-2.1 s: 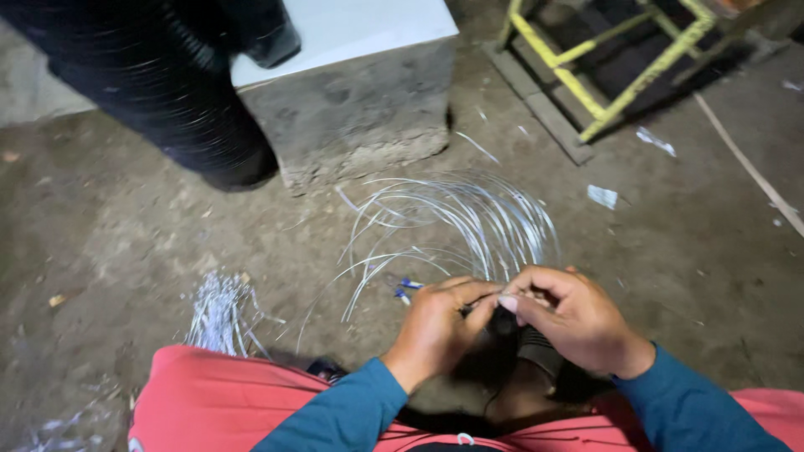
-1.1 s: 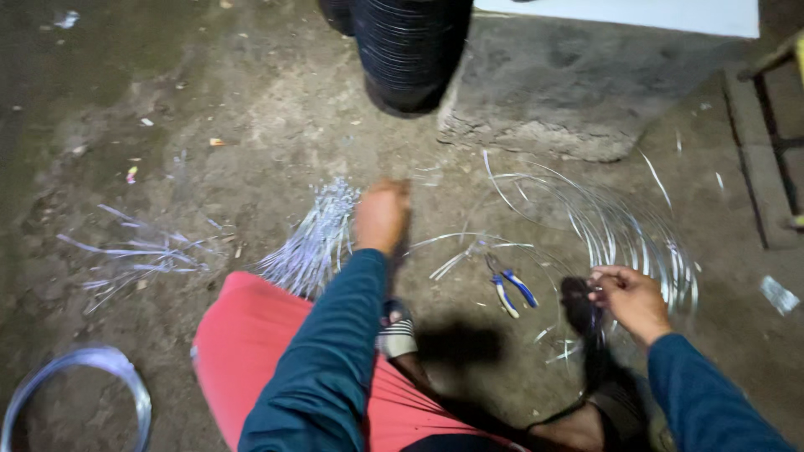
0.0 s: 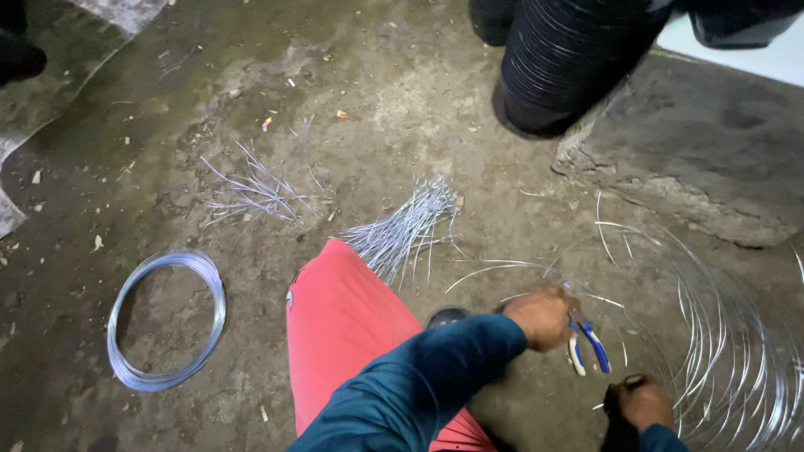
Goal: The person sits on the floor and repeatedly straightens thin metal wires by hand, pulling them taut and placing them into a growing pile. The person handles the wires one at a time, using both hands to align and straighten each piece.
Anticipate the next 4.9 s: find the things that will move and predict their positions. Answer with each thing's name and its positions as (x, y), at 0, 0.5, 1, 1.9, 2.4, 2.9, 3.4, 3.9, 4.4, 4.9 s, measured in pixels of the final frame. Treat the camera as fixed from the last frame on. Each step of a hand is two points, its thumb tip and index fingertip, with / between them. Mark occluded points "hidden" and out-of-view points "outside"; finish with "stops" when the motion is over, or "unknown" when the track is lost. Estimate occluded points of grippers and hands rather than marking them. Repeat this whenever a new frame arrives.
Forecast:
thin metal wire: (603, 299) (668, 300) (695, 380) (737, 420) (623, 415) (777, 413) (770, 407) (687, 394) (670, 394) (668, 391)
left hand: (572, 334)/(569, 311) (628, 330)/(618, 317) (577, 238)/(583, 236) (709, 371)/(731, 362) (679, 326)/(691, 317) (742, 415)/(760, 414) (740, 416)/(755, 415) (710, 361)/(730, 366) (697, 310)/(719, 320) (717, 329)/(738, 344)
right hand: (606, 373)/(628, 373) (717, 332)/(705, 330) outside (762, 451)/(758, 424) outside/(624, 437) (797, 429)/outside (793, 436)/outside (667, 416)/(676, 393) (665, 417)/(649, 414) (657, 404)/(646, 395)

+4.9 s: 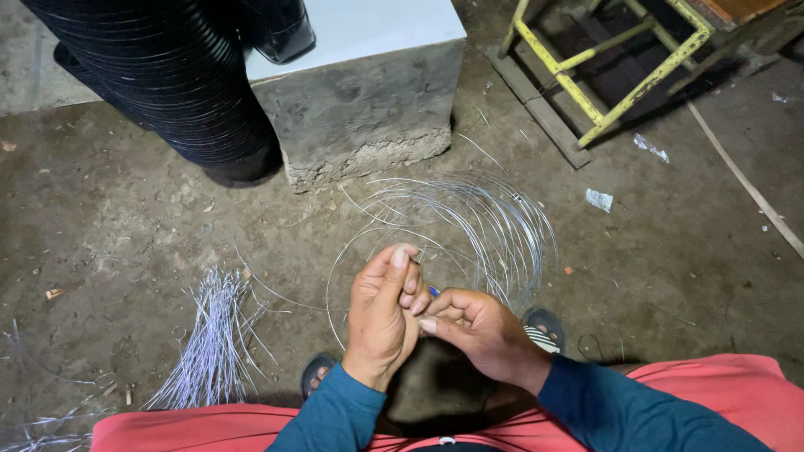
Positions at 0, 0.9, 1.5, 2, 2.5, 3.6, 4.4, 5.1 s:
thin metal wire: (418, 314) (390, 297) (395, 293) (394, 298) (391, 303) (448, 245) (480, 299) (481, 303)
left hand: (398, 256)/(416, 254) (281, 236)/(296, 232) (285, 223)/(299, 214) (286, 225)/(303, 216) (264, 239)/(281, 237) (443, 295)/(442, 283) (476, 303)/(476, 295) (476, 300)/(479, 297)
right hand: (427, 324)/(422, 322) (481, 324)/(472, 322) (484, 318)/(472, 312) (478, 328)/(467, 331) (478, 333)/(475, 338) (513, 280)/(512, 281) (487, 309)/(487, 309) (491, 305)/(491, 315)

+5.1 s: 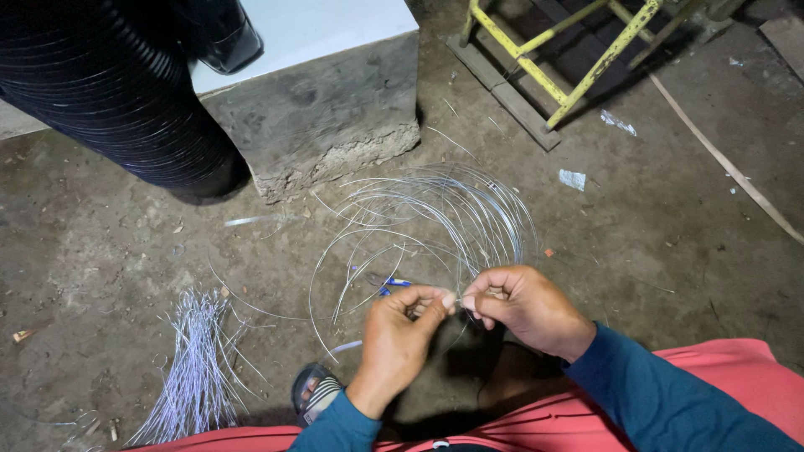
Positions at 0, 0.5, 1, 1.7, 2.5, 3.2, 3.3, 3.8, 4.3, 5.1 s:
thin metal wire: (456, 301) (460, 310) (467, 314) (468, 331) (474, 313) (465, 324) (472, 316) (504, 294) (566, 253) (466, 301)
left hand: (450, 299)/(454, 296) (459, 314)/(459, 324) (457, 325)/(456, 323) (455, 339)/(464, 341) (466, 323)/(462, 326) (452, 332)/(452, 297) (459, 328)/(470, 308) (443, 320)/(448, 315) (427, 307)/(412, 262) (443, 324)/(443, 291)
right hand: (467, 302)/(468, 312) (472, 324)/(482, 316) (481, 321)/(475, 329) (502, 372)/(476, 336) (481, 321)/(479, 328) (482, 341)/(477, 318) (480, 333)/(486, 322) (565, 264)/(552, 265) (597, 250)/(593, 258) (490, 291)/(485, 298)

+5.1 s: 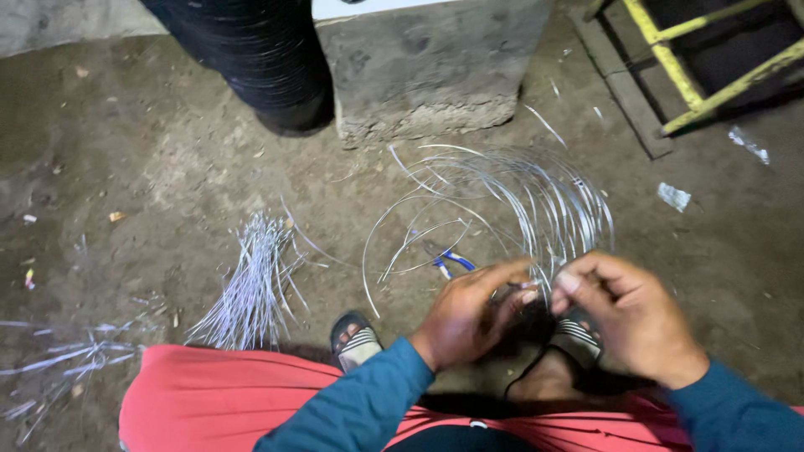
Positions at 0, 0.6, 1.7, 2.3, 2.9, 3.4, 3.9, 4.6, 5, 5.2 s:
thin metal wire: (543, 284) (263, 243) hidden hidden hidden hidden hidden hidden hidden hidden
thin metal wire: hidden hidden (464, 197) (432, 244) (559, 295) (506, 247) (501, 258) (456, 327) (509, 252) (516, 261)
left hand: (517, 300)/(526, 268) (273, 243)/(261, 227) (428, 234)/(431, 217) (436, 240)/(444, 226) (383, 228)/(389, 217) (449, 239)/(464, 232) (431, 228)/(444, 222) (428, 227)/(440, 217) (494, 264)/(497, 253) (508, 275)/(512, 265)
right hand: (569, 281)/(559, 287) (574, 293)/(558, 259) (534, 321)/(525, 295) (581, 266)/(560, 250) (689, 216)/(724, 180) (538, 285)/(520, 252) (534, 293)/(510, 259) (497, 348)/(499, 359) (526, 273)/(528, 246) (528, 267)/(528, 250)

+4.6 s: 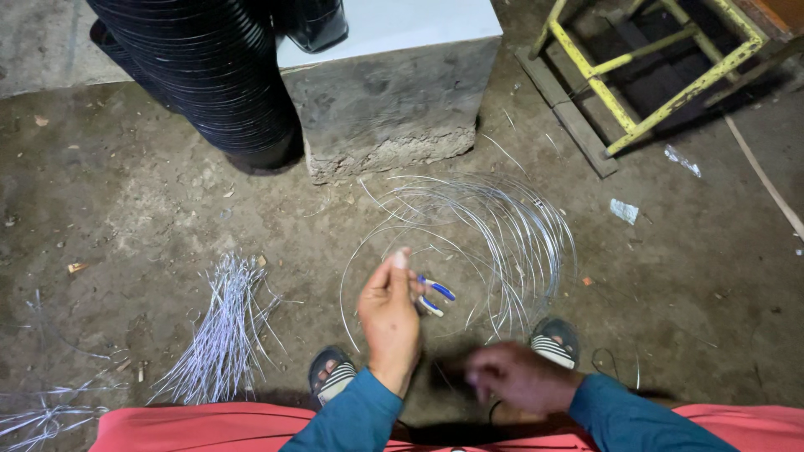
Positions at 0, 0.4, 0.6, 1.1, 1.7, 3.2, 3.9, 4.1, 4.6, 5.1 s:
thin metal wire: (433, 358) (476, 280) (483, 288) (483, 299) (441, 336) (433, 321) (500, 319) (509, 321) (496, 319) (499, 324)
left hand: (399, 261)/(410, 250) (463, 293)/(465, 282) (476, 302)/(479, 293) (475, 305)/(487, 307) (413, 276)/(425, 276) (252, 267)/(282, 282) (494, 333)/(493, 312) (499, 330)/(495, 308) (489, 320)/(490, 315) (488, 324)/(496, 323)
right hand: (474, 375)/(478, 385) (493, 299)/(492, 273) (494, 293)/(492, 277) (492, 302)/(494, 286) (449, 357)/(445, 334) (538, 350)/(553, 340) (520, 316)/(523, 327) (517, 321)/(519, 327) (511, 326)/(497, 328) (507, 326)/(503, 336)

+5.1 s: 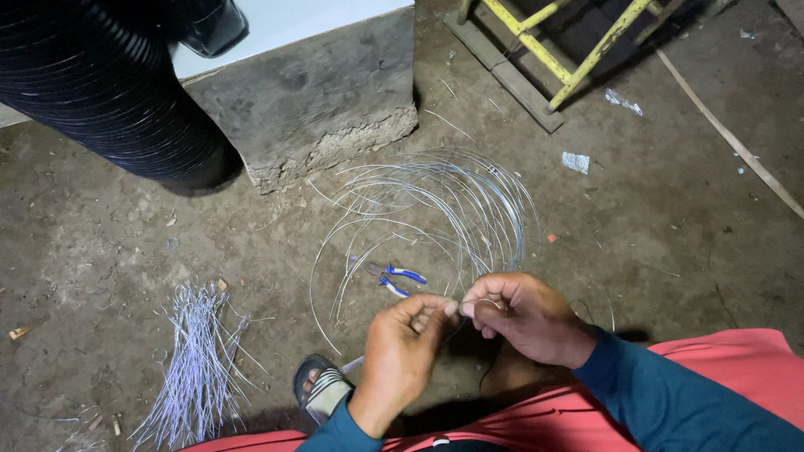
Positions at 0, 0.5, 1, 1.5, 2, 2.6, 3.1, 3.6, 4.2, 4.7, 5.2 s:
thin metal wire: (457, 308) (457, 327) (463, 323) (460, 324) (466, 324) (456, 334) (473, 313) (464, 249) (203, 329) hidden hidden
left hand: (446, 310)/(455, 307) (449, 332)/(461, 341) (452, 334)/(445, 331) (448, 340)/(460, 344) (460, 333)/(453, 330) (449, 349)/(465, 349) (453, 329)/(458, 319) (392, 293)/(395, 278) (211, 329)/(207, 323) (204, 350)/(169, 352) (253, 317)/(217, 309)
right hand: (465, 309)/(463, 319) (482, 369)/(466, 332) (473, 330)/(474, 338) (497, 358)/(474, 329) (477, 329)/(472, 334) (494, 375)/(475, 345) (488, 307)/(506, 319) (561, 196)/(549, 204) (463, 268)/(460, 261) (434, 254)/(423, 231) (438, 233)/(433, 223)

